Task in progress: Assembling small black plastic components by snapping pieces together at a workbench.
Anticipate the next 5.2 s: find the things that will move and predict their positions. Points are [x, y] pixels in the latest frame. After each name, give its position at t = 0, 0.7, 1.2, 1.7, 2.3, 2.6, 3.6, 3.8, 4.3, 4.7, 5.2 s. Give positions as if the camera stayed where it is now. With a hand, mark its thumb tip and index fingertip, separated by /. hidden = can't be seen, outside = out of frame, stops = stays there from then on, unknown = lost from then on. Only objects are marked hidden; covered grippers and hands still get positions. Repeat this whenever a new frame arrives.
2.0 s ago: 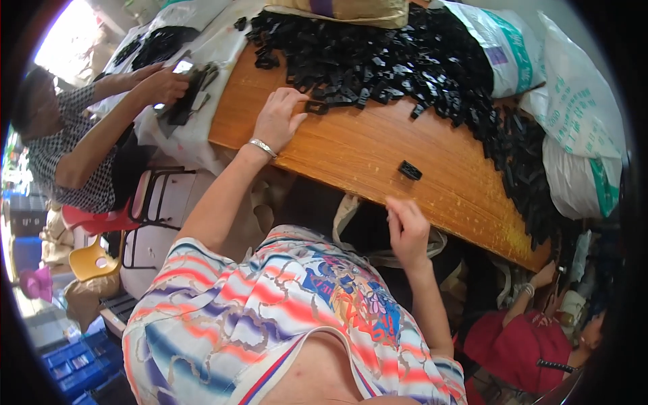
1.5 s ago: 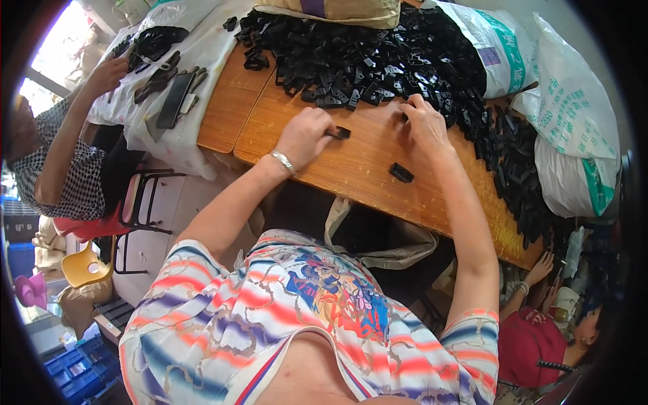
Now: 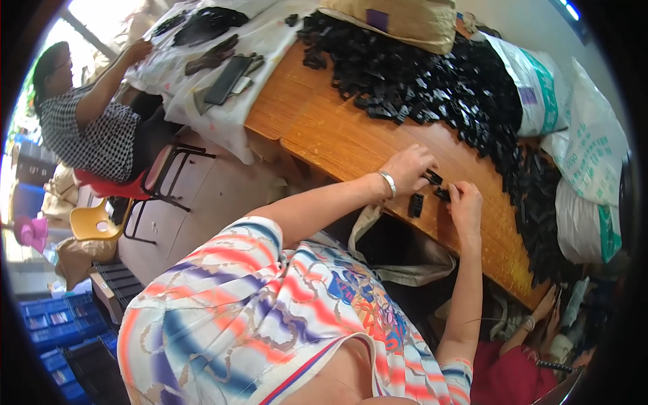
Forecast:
black plastic clip housing: [432, 178] [428, 171] [428, 173] [430, 172] [439, 209] [437, 220] stops
black plastic insert: [442, 194] [447, 179] [434, 176] hidden hidden hidden hidden hidden hidden hidden hidden
black plastic clip housing: hidden [396, 113] [396, 113] [396, 113] [396, 113] [388, 126] [434, 160] [437, 158] [443, 177] [452, 194] [452, 194]
black plastic clip housing: hidden hidden hidden hidden hidden hidden hidden hidden hidden [421, 118] [440, 164]
black plastic insert: hidden hidden hidden hidden hidden hidden hidden hidden hidden [473, 149] [460, 165]
left hand: [426, 180]/[431, 168] [419, 177]/[421, 166] [420, 176]/[422, 167] [419, 175]/[422, 167] [384, 128]/[390, 114] [382, 124]/[385, 119] [419, 163]/[423, 154] [419, 163]/[423, 153] [417, 152]/[421, 143] [417, 113]/[414, 104] [432, 167]/[437, 156]
right hand: [450, 184]/[452, 187] [441, 186]/[445, 174] [432, 182]/[435, 171] [434, 184]/[436, 168] [439, 217]/[443, 202] [454, 203]/[458, 193] [441, 168]/[445, 158] [434, 167]/[437, 155] [435, 185]/[435, 172] [473, 153]/[474, 145] [455, 165]/[465, 160]

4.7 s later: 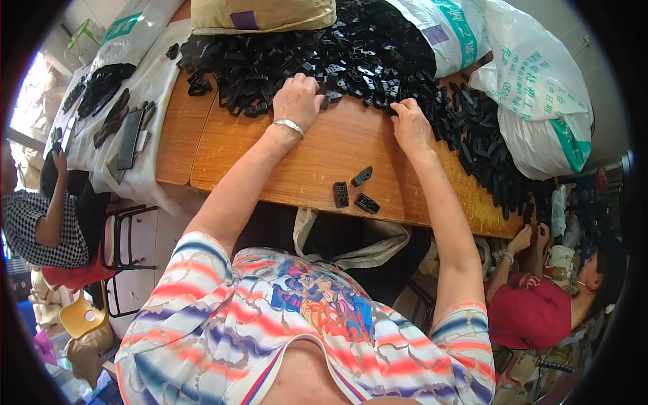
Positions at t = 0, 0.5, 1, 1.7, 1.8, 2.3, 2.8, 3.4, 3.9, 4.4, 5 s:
black plastic clip housing: [322, 101] [356, 142] [351, 143] [348, 147] [356, 159] [357, 185] stops
black plastic insert: [393, 109] [383, 131] [377, 137] hidden hidden hidden hidden hidden hidden hidden hidden
black plastic clip housing: hidden hidden hidden hidden hidden [316, 113] [350, 142] [346, 141] [342, 140] [350, 158] [353, 173]
black plastic insert: hidden hidden hidden hidden hidden hidden [402, 141] [387, 141] [355, 139] hidden hidden
left hand: [320, 96]/[313, 89] [352, 145]/[353, 132] [343, 147]/[341, 135] [343, 152]/[343, 140] [335, 147]/[338, 135] [304, 116]/[313, 107] [340, 147]/[342, 138] [337, 144]/[333, 132] [337, 145]/[333, 134] [338, 149]/[336, 136] [343, 113]/[334, 101]
right hand: [393, 114]/[392, 105] [378, 133]/[387, 124] [378, 142]/[375, 132] [362, 151]/[355, 138] [367, 161]/[361, 148] [418, 135]/[420, 125] [404, 131]/[409, 130] [390, 143]/[388, 131] [352, 142]/[352, 131] [356, 157]/[354, 146] [417, 109]/[428, 103]

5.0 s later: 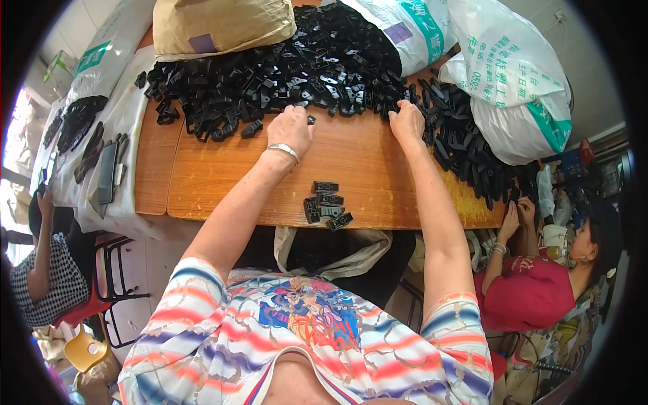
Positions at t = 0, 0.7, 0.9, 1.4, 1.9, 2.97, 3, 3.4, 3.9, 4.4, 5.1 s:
black plastic clip housing: [308, 120] [328, 151] [323, 156] [314, 155] [313, 159] [328, 180] stops
black plastic insert: [395, 108] [354, 148] [348, 152] [334, 150] hidden hidden hidden hidden hidden hidden hidden
black plastic clip housing: hidden hidden hidden hidden hidden [327, 145] [328, 145] [324, 143] [323, 145] [322, 145] [334, 169]
black plastic insert: hidden [363, 139] [363, 139] [363, 139] [363, 139] [357, 145] [358, 145] [355, 149] [330, 145] hidden hidden
black plastic clip housing: hidden hidden hidden hidden hidden hidden hidden [251, 127] [251, 127] [251, 127] [280, 127]
left hand: [312, 125]/[301, 114] [322, 155]/[324, 154] [319, 157]/[324, 149] [312, 158]/[311, 145] [315, 161]/[313, 149] [321, 148]/[318, 140] [321, 148]/[318, 139] [317, 147]/[313, 136] [317, 149]/[315, 139] [318, 149]/[316, 138] [280, 135]/[272, 125]
right hand: [387, 111]/[398, 103] [351, 151]/[359, 139] [358, 153]/[353, 139] [335, 153]/[337, 143] [333, 162]/[325, 151] [356, 146]/[364, 138] [355, 146]/[363, 138] [359, 152]/[361, 142] [335, 149]/[331, 138] [337, 151]/[328, 140] [344, 114]/[339, 107]

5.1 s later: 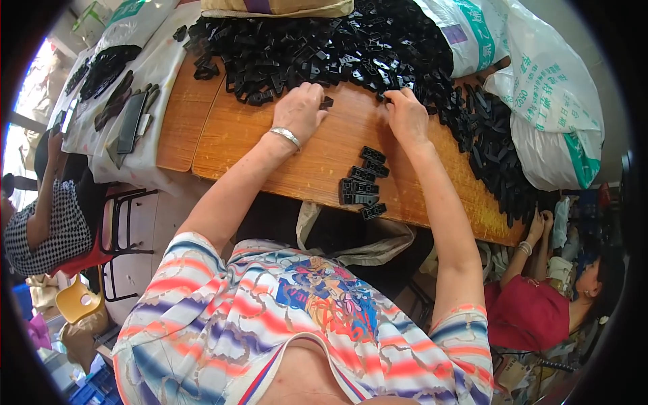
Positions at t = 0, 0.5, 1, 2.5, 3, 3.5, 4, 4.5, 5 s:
black plastic clip housing: [325, 102] [360, 121] [354, 121] [369, 155] [371, 157] [371, 157] [371, 157] hidden hidden
black plastic insert: hidden [372, 94] [384, 114] hidden hidden hidden hidden hidden hidden
black plastic insert: hidden hidden hidden hidden hidden [391, 114] [383, 138] [361, 125] hidden
left hand: [323, 109]/[317, 98] [349, 124]/[360, 108] [345, 124]/[344, 110] [334, 95]/[335, 72] [333, 78]/[334, 64] [351, 122]/[352, 108] [340, 130]/[341, 113] [341, 131]/[341, 120] [340, 135]/[345, 124]
right hand: [390, 102]/[386, 94] [374, 95]/[379, 93] [382, 109]/[388, 104] [375, 138]/[377, 136] [379, 81]/[382, 73] [383, 116]/[388, 108] [389, 139]/[391, 128] [357, 129]/[357, 117] [360, 139]/[360, 133]

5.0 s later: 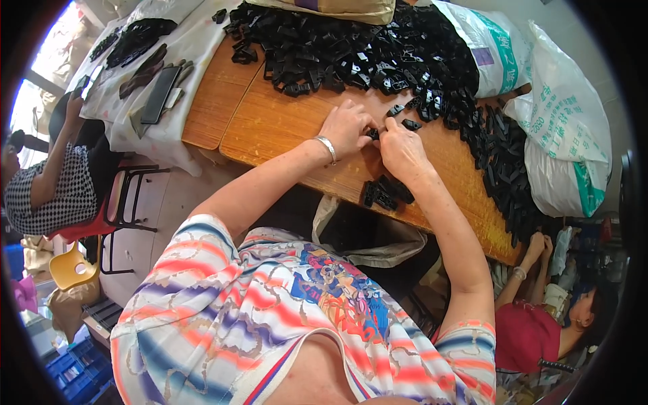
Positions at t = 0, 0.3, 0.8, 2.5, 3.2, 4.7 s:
black plastic clip housing: [372, 133] [383, 147] [383, 147] hidden hidden hidden
black plastic clip housing: hidden hidden [349, 95] [373, 130] [379, 147] hidden
black plastic insert: [411, 125] [411, 125] [409, 131] [384, 132] hidden hidden
black plastic clip housing: hidden hidden hidden hidden [353, 90] [362, 129]
left hand: [366, 136]/[371, 127] [336, 96]/[348, 85] [343, 94]/[348, 86] [368, 137]/[368, 125] [341, 103]/[352, 98] [359, 135]/[360, 122]
right hand: [384, 143]/[384, 138] [398, 136]/[398, 129] [403, 134]/[411, 124] [383, 137]/[380, 126] [401, 115]/[394, 105] [374, 133]/[377, 129]

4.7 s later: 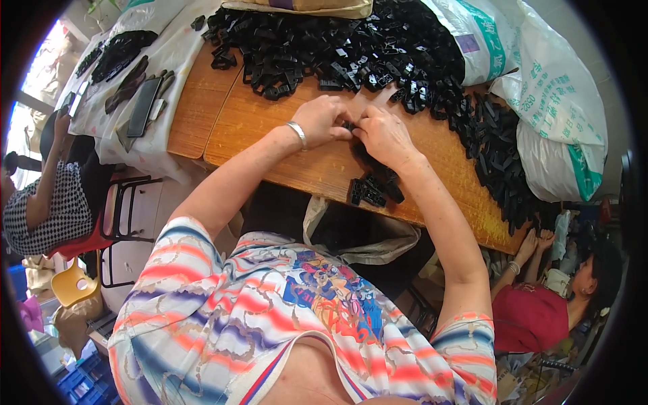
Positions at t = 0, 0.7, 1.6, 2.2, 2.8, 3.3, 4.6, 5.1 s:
black plastic clip housing: [347, 126] [364, 155] [364, 155] [364, 155] [364, 155] [364, 155] [364, 155] hidden
black plastic clip housing: [330, 84] [356, 113] [346, 111] [357, 140] [357, 140] [357, 140] [357, 140] hidden
black plastic clip housing: hidden hidden hidden [325, 78] [355, 110] [348, 107] [353, 112] hidden
black plastic insert: hidden hidden hidden [396, 97] [374, 115] [374, 112] hidden hidden
left hand: [344, 133]/[345, 119] [346, 106]/[347, 102] [345, 116]/[345, 106] [314, 75]/[319, 73] [348, 117]/[357, 99] [338, 113]/[339, 98] [343, 114]/[345, 105] [380, 155]/[381, 138]
right hand: [359, 129]/[362, 124] [395, 100]/[398, 95] [357, 120]/[355, 111] [404, 96]/[398, 92] [373, 114]/[376, 109] [374, 121]/[378, 108] [369, 119]/[364, 111] [392, 164]/[392, 150]

